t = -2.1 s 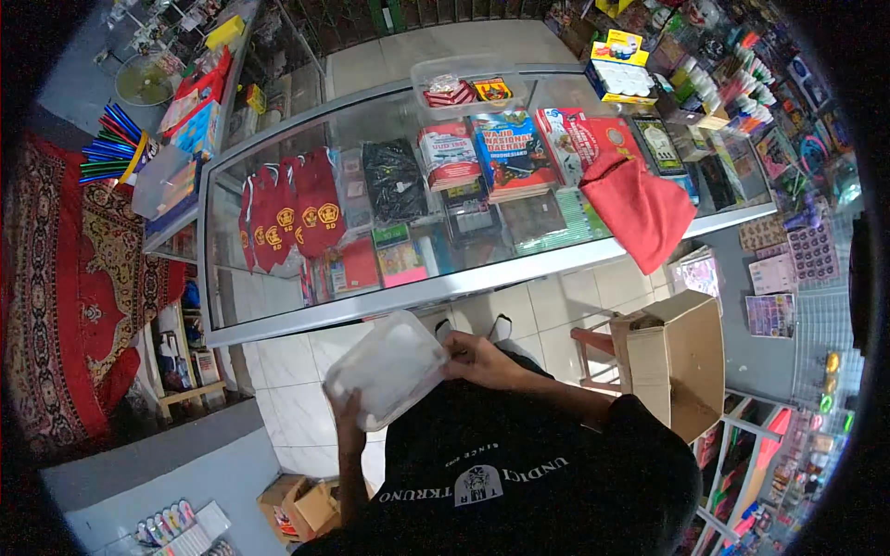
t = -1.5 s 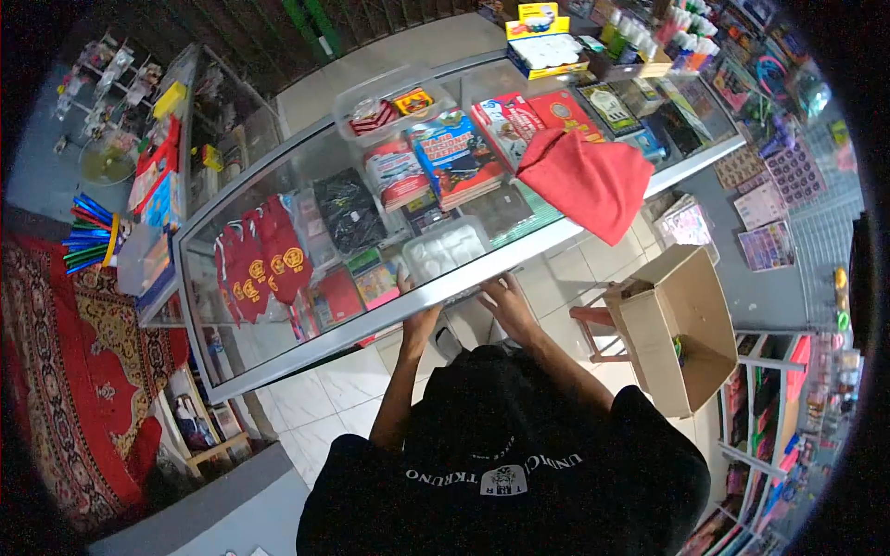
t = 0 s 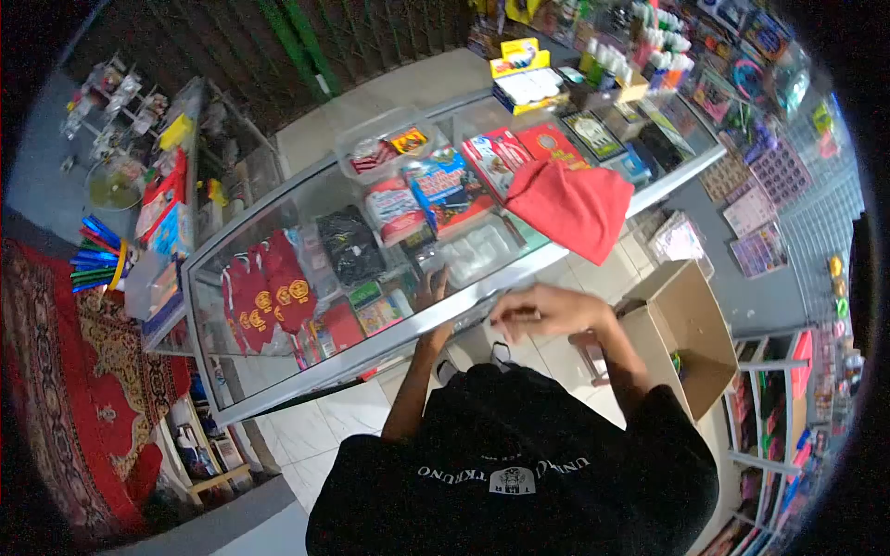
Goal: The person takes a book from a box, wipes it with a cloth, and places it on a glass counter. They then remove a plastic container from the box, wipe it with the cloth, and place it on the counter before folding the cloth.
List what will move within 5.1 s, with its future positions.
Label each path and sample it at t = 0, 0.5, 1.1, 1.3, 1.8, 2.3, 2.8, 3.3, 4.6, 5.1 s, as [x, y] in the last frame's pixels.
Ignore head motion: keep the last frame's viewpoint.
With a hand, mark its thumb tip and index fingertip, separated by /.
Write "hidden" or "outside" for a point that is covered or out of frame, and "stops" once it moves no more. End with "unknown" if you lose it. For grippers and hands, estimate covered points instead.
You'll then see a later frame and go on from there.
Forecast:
clear plastic container of badges: [387, 147] [380, 148] [414, 368] [423, 402] [401, 312] [416, 286] [413, 274] [409, 266] [475, 372] [475, 372]
left hand: [460, 299]/[448, 268] [405, 376]/[395, 373] [388, 391]/[394, 364] [386, 417]/[393, 386] [389, 341]/[388, 333] [412, 312]/[400, 305] [407, 294]/[393, 288] [408, 285]/[384, 280] [514, 349]/[509, 348] [643, 339]/[647, 325]
right hand: [506, 327]/[499, 321] [424, 134]/[432, 139] [472, 325]/[457, 312] [458, 370]/[451, 359] [478, 358]/[474, 345] [497, 363]/[496, 355] [481, 351]/[478, 341] [476, 302]/[475, 298] [605, 403]/[605, 402] [699, 364]/[699, 363]

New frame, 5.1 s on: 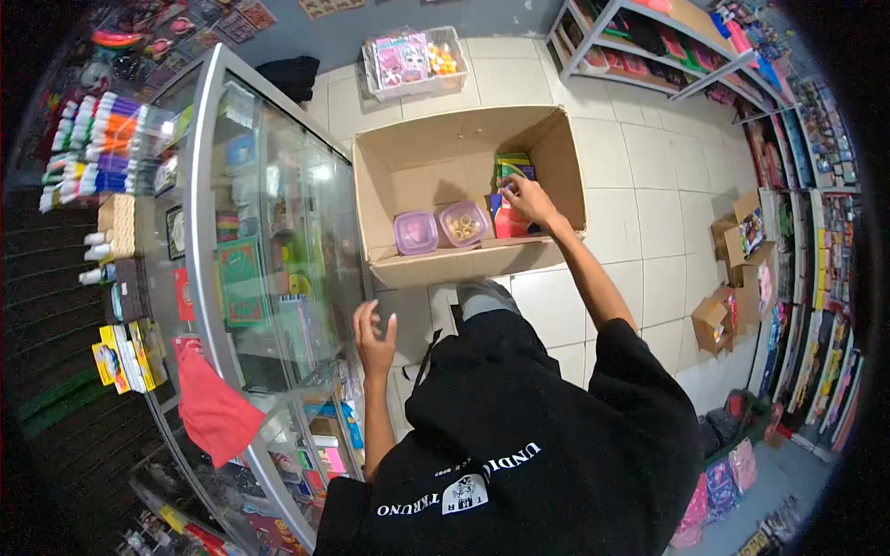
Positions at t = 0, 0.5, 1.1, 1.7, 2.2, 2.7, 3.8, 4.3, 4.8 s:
purple tub of yellow rings: [463, 222] [462, 226] [461, 212] [402, 366] [430, 473] [451, 502] [431, 517] [430, 514] [411, 500]
translucent square lid: [463, 221] [462, 225] [460, 211] [402, 362] [428, 466] [448, 495] [417, 507] [414, 492] [414, 481]
left hand: [392, 319]/[378, 304] [422, 267]/[399, 251] [414, 272]/[391, 261] [365, 389]/[378, 353] [408, 489]/[406, 461] [434, 509]/[425, 490] [439, 539]/[426, 526] [431, 528]/[422, 511] [413, 509]/[405, 501]
right hand: [502, 193]/[503, 187] [469, 223]/[480, 215] [473, 205]/[475, 188] [410, 368]/[377, 340] [424, 496]/[394, 502] [445, 529]/[426, 540] [442, 503]/[437, 511] [450, 493]/[444, 499] [423, 495]/[404, 486]

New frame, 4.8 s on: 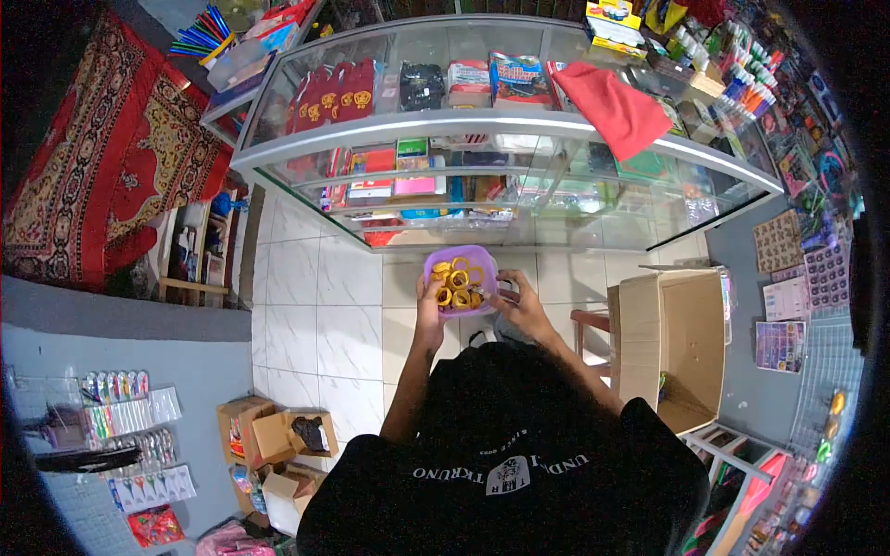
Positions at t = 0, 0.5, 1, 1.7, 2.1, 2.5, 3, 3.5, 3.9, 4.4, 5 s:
purple tub of yellow rings: [460, 281] [420, 205] [405, 147] [409, 138] [410, 129] stops
left hand: [439, 281]/[439, 270] [394, 204]/[397, 201] [395, 173]/[393, 169] [397, 167]/[390, 147] [403, 160]/[395, 138] [402, 159]/[394, 135] [409, 165]/[401, 138] [408, 161]/[402, 134] [398, 168]/[390, 138] [386, 179]/[382, 163] [244, 121]/[253, 100]
right hand: [489, 301]/[497, 279] [444, 218]/[450, 200] [428, 171]/[432, 163] [437, 172]/[438, 164] [433, 159]/[438, 157] [441, 162]/[447, 162] [446, 162]/[449, 166] [452, 174]/[458, 169] [457, 199]/[460, 197] [450, 223]/[453, 221] [354, 104]/[350, 93]

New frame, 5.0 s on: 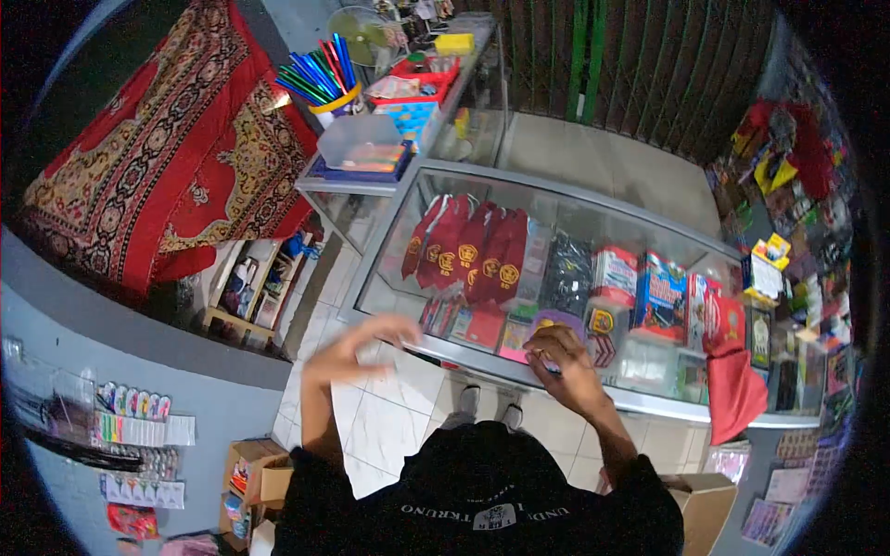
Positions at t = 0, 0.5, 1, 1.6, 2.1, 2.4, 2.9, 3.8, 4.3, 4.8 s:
empty clear rectangular container: [362, 143] [361, 144] [367, 146] [358, 115] [466, 145] [461, 229] [570, 326] [650, 438] [622, 459] [628, 453]
red cloth: [734, 389] [734, 389] [734, 389] [734, 389] [734, 389] [734, 389] [736, 380] [673, 446] [584, 500] [613, 463]
left hand: [398, 367]/[413, 328] [358, 134]/[307, 123] [340, 133]/[319, 140] [294, 125]/[312, 132] [397, 181]/[390, 105] [442, 274]/[410, 193] [550, 368]/[541, 293] [623, 479]/[663, 469] [585, 488]/[623, 479] [589, 487]/[630, 477]
right hand: [532, 363]/[533, 350] [537, 337]/[545, 325] [414, 215]/[419, 199] [363, 124]/[390, 110] [488, 159]/[535, 120] [643, 314]/[667, 288] [720, 390]/[752, 380] [676, 456]/[694, 442] [584, 473]/[598, 459] [633, 449]/[651, 441]

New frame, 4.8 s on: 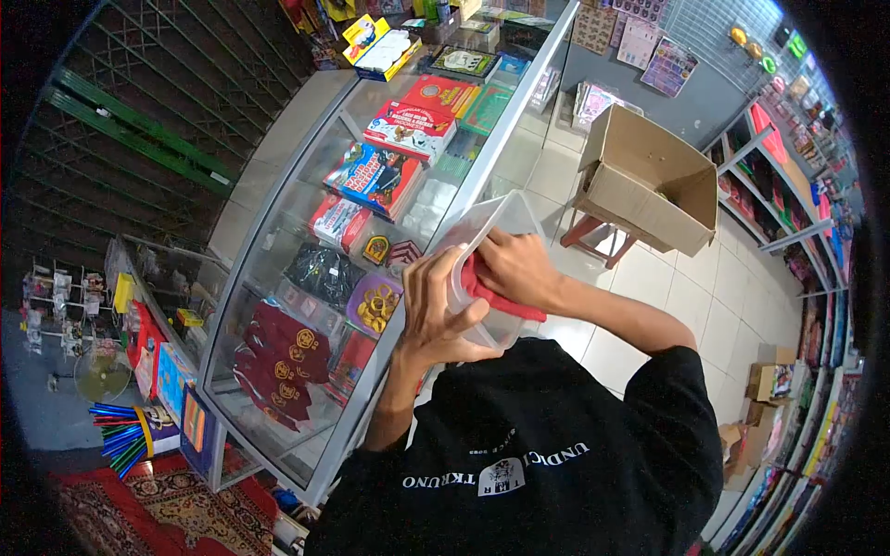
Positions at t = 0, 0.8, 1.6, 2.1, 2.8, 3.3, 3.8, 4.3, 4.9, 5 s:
empty clear rectangular container: [494, 264] [485, 264] [353, 357] [379, 495] [389, 430] [337, 408] [323, 423] stops
red cloth: [495, 289] [499, 321] [462, 115] [467, 120] stops
left hand: [500, 335]/[484, 300] [492, 339]/[472, 294] [383, 404]/[299, 405] [420, 525]/[355, 515] [400, 460]/[356, 449] [372, 439]/[351, 449] [352, 444]/[345, 456] [354, 439]/[343, 457] [355, 440]/[347, 448] [354, 442]/[347, 449]
right hand: [481, 266]/[479, 241] [459, 298]/[456, 269] [461, 111]/[463, 79] [437, 310]/[426, 308] [441, 407]/[393, 380] [386, 395]/[345, 374] [363, 414]/[330, 392] [361, 413]/[325, 395] [364, 412]/[339, 397] [364, 412]/[334, 396]

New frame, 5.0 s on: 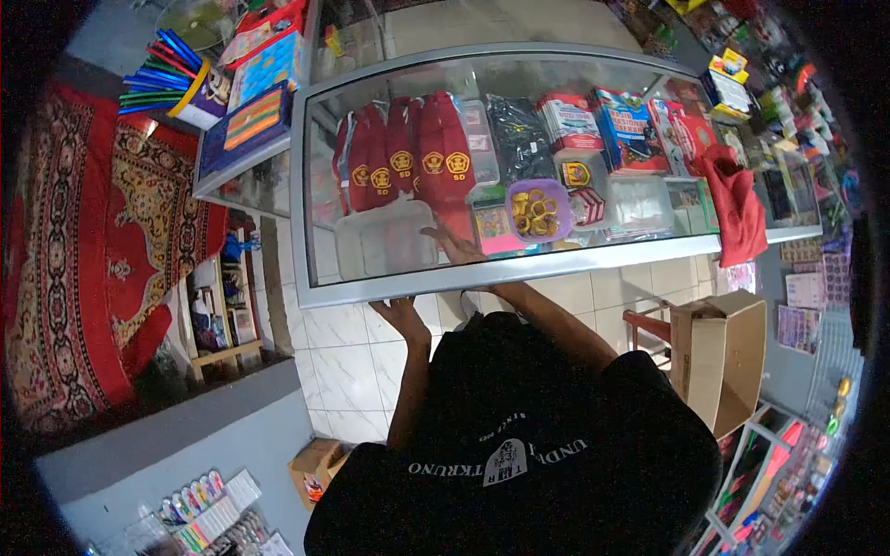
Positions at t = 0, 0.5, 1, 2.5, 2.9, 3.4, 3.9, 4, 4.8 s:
purple lidded tub of pink items: hidden hidden hidden [694, 328] [694, 328] [695, 327] [739, 345] [755, 355] [758, 377]
left hand: [394, 286]/[375, 284] [459, 304]/[455, 300] [530, 294]/[525, 290] [730, 354]/[741, 330] [719, 348]/[726, 338] [719, 347]/[725, 336] [746, 353]/[757, 331] [759, 349]/[760, 326] [754, 345]/[749, 357]
right hand: [436, 274]/[430, 234] [533, 313]/[538, 299] [572, 409]/[568, 411] [701, 413]/[691, 413] [717, 355]/[713, 350] [693, 330]/[691, 332] [732, 351]/[734, 351] [749, 359]/[749, 357] [762, 373]/[761, 368]

